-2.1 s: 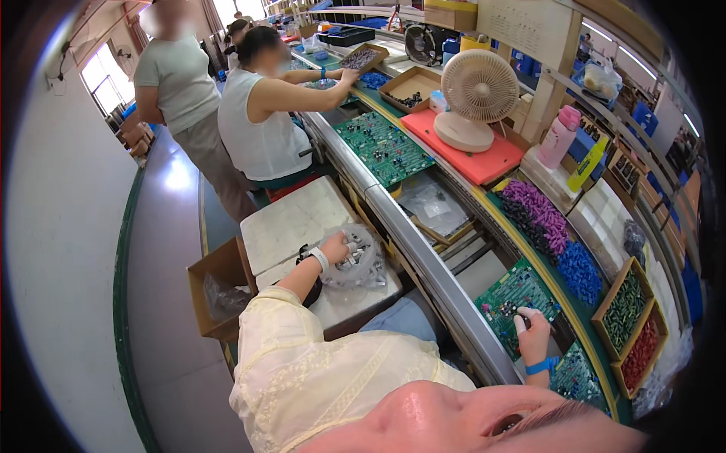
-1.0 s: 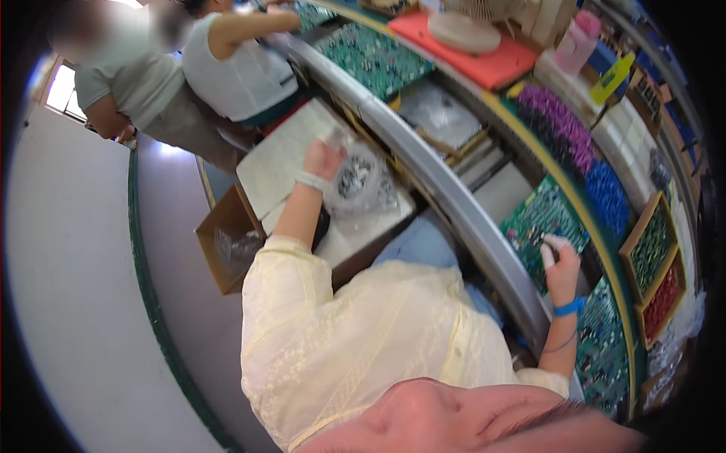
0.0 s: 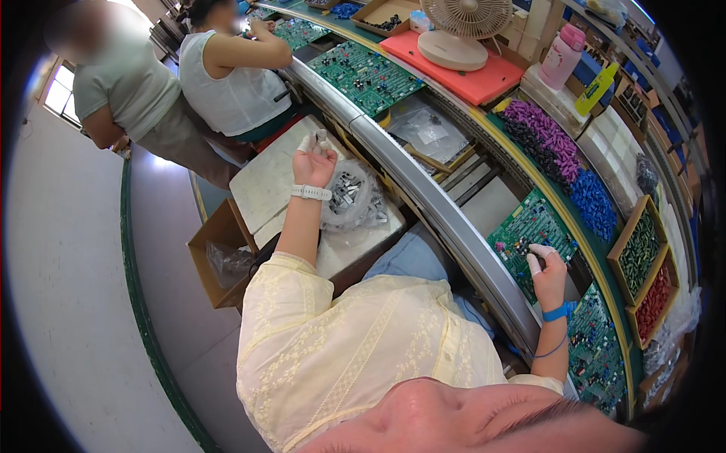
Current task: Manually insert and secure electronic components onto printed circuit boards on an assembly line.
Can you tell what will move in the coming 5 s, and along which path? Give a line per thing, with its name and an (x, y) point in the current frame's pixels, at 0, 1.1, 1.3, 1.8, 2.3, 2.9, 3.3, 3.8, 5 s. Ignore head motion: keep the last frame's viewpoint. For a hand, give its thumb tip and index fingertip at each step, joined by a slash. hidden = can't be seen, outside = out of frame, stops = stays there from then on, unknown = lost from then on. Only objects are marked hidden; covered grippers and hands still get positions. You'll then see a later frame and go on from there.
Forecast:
small silver component: (321, 139) (320, 135) (324, 133) (355, 136) (374, 147) (446, 141) (470, 180) (509, 222) (504, 248)
small metal-framed transformer: hidden hidden hidden hidden hidden hidden hidden (519, 411) (541, 348)
left hand: (307, 136)/(312, 133) (312, 133)/(315, 132) (319, 133)/(322, 132) (351, 139)/(354, 139) (360, 140)/(363, 144) (440, 133)/(446, 140) (465, 159)/(478, 158) (508, 214)/(513, 211) (494, 245)/(512, 246)
right hand: (531, 257)/(532, 249) (464, 260)/(462, 249) (387, 265)/(384, 259) (351, 272)/(352, 267) (421, 286)/(423, 280) (497, 428)/(497, 428) (485, 405)/(486, 406) (517, 412)/(524, 402) (534, 356)/(544, 341)

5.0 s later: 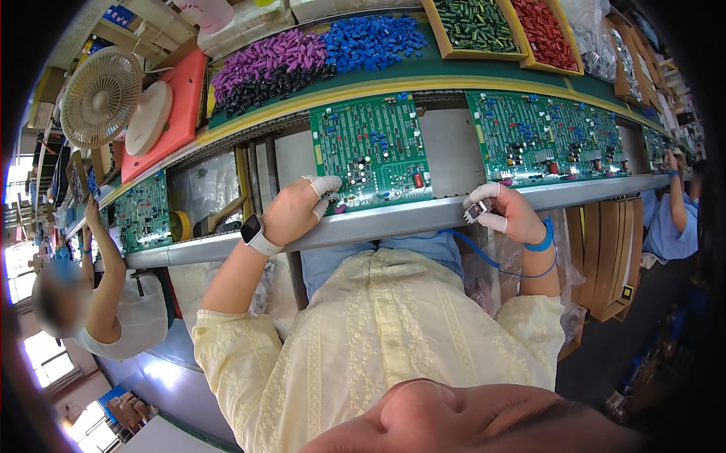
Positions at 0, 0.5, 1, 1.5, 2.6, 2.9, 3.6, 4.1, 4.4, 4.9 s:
small metal-framed transformer: (476, 210) (474, 209) (468, 209) (458, 209) (441, 199) (421, 164) (407, 164) (410, 168) (414, 169) hidden
left hand: (325, 203)/(337, 184) (323, 204)/(336, 195) (322, 202)/(338, 197) (323, 206)/(337, 195) (323, 202)/(339, 190) (325, 205)/(341, 195) (332, 202)/(345, 186) (306, 124)/(309, 100) (297, 110)/(297, 92) (295, 106)/(297, 96)
right hand: (479, 221)/(471, 201) (478, 219)/(468, 202) (472, 220)/(462, 203) (462, 222)/(452, 204) (451, 209)/(441, 199) (428, 178)/(418, 158) (418, 173)/(400, 157) (422, 176)/(403, 162) (425, 177)/(402, 158) (365, 196)/(348, 185)

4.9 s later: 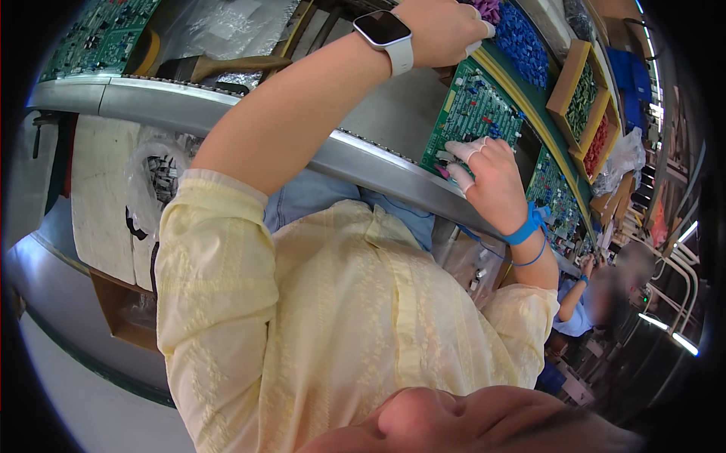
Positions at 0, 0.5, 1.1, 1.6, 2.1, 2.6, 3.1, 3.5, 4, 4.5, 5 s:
green circuit board: (474, 125) (474, 125) (474, 125) (511, 161) (538, 181) stops
green circuit board: (117, 32) (117, 32) (117, 32) (117, 32) (117, 32) (129, 23) (126, 32) (148, 28) (191, 25) (187, 22) (291, 36)
left hand: (471, 40)/(476, 33) (476, 45)/(478, 40) (471, 46)/(488, 35) (450, 43)/(472, 34) (454, 41)/(469, 16) unknown
right hand: (455, 169)/(451, 149) (454, 167)/(452, 152) (418, 196)/(428, 162) (401, 200)/(430, 163) (440, 201)/(468, 177) (468, 194)/(484, 176) (468, 194)/(483, 178) (467, 193)/(482, 178) (469, 191)/(483, 177) (467, 194)/(482, 181) (520, 96)/(518, 82)

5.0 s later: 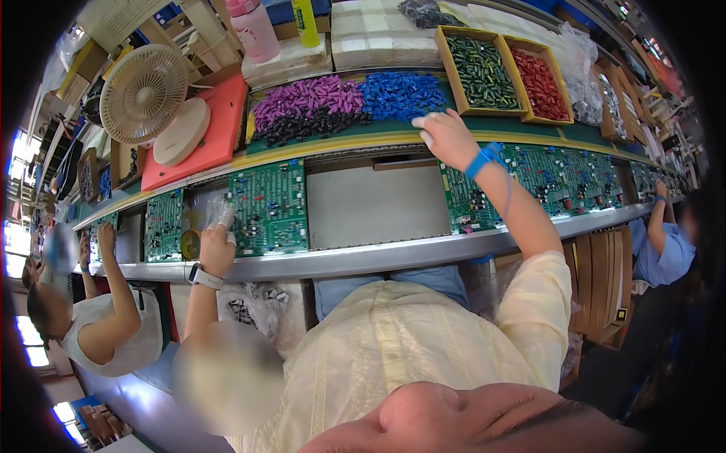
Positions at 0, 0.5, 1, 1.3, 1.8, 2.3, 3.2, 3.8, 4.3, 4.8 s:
green circuit board: (268, 208) (342, 200) stops
blue capacitor: hidden (405, 115) (378, 169) (345, 180) (347, 184) (353, 192) (353, 192) hidden hidden hidden
blue capacitor: hidden hidden hidden (368, 101) (324, 149) (337, 171) (346, 186) hidden hidden hidden
blue capacitor: hidden hidden hidden hidden hidden hidden (378, 146) (346, 167) (344, 183) (351, 188)
left hand: (226, 236)/(230, 210) (333, 171)/(337, 156) (384, 117)/(384, 115) (367, 106)/(368, 99) (322, 151)/(323, 144) (332, 173)/(334, 166) (345, 192)/(345, 188) (266, 110)/(262, 106) (265, 100)/(265, 95) (283, 173)/(280, 161)
right hand: (424, 133)/(416, 125) (405, 122)/(405, 116) (385, 169)/(379, 165) (353, 184)/(347, 180) (355, 186)/(348, 182) (395, 134)/(391, 128) (383, 149)/(387, 143) (354, 170)/(348, 165) (353, 182)/(347, 180) (398, 131)/(386, 119)

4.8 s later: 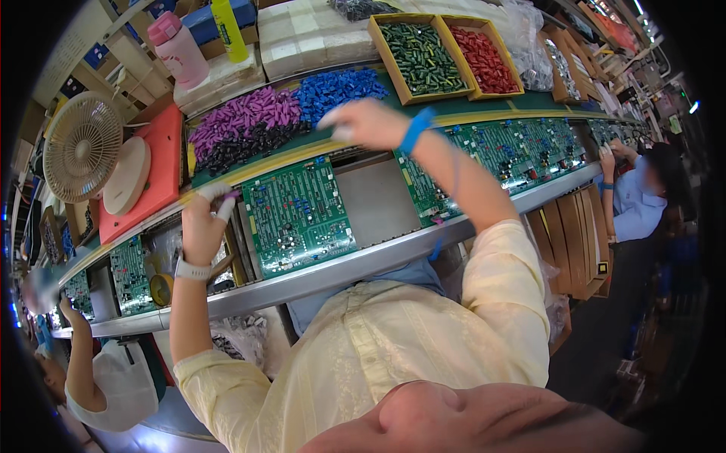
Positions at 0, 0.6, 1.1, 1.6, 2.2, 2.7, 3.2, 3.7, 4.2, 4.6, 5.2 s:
purple capacitor: (234, 194) (276, 261) (278, 265) (281, 264) stops
red capacitor: hidden hidden (498, 74) (407, 160) (356, 231) stops
dark green capacitor: hidden hidden hidden hidden hidden hidden hidden (429, 71) (349, 162) (317, 210) (302, 213)
left hand: (230, 200)/(225, 188) (270, 267)/(270, 262) (271, 271)/(272, 264) (277, 270)/(279, 265) (264, 172)/(259, 156) (270, 179)/(267, 166) (267, 181)/(265, 169) (263, 181)/(262, 170) (302, 190)/(304, 168) (309, 218)/(313, 200) (288, 232)/(290, 223)
right hand: (343, 134)/(329, 122) (488, 80)/(490, 68) (497, 72)/(500, 67) (412, 162)/(405, 150) (364, 235)/(354, 225) (367, 235)/(358, 223) (422, 93)/(423, 84) (428, 77)/(428, 66) (362, 162)/(347, 148) (320, 214)/(307, 213) (313, 213)/(303, 210)

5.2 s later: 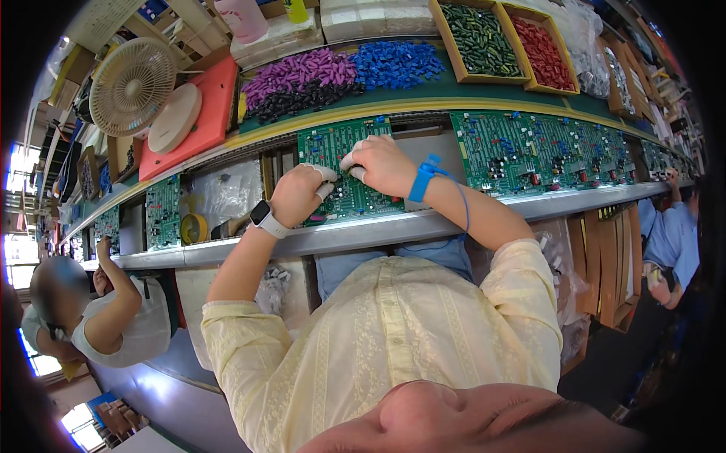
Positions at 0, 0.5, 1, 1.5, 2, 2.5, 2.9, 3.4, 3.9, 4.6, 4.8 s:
small silver component: hidden hidden hidden hidden hidden hidden hidden (212, 287) (303, 197) (322, 211) (323, 211)
small metal-framed transformer: hidden hidden hidden hidden hidden hidden hidden hidden hidden (515, 199) (474, 191)
left hand: (328, 187)/(331, 179) (334, 188)/(336, 181) (337, 191)/(343, 182) (340, 188)/(343, 180) (252, 217)/(249, 204) (251, 306)/(250, 304) (252, 307)/(249, 301) (217, 295)/(219, 287) (291, 205)/(293, 191) (316, 214)/(321, 204) (317, 213)/(322, 205)
right hand: (356, 172)/(347, 169) (358, 173)/(350, 170) (358, 173)/(351, 171) (360, 173)/(353, 171) (360, 178)/(357, 174) (429, 202)/(421, 195) (546, 252)/(543, 246) (555, 277)/(557, 276) (555, 274)/(562, 274) (524, 207)/(519, 184) (480, 205)/(470, 179)

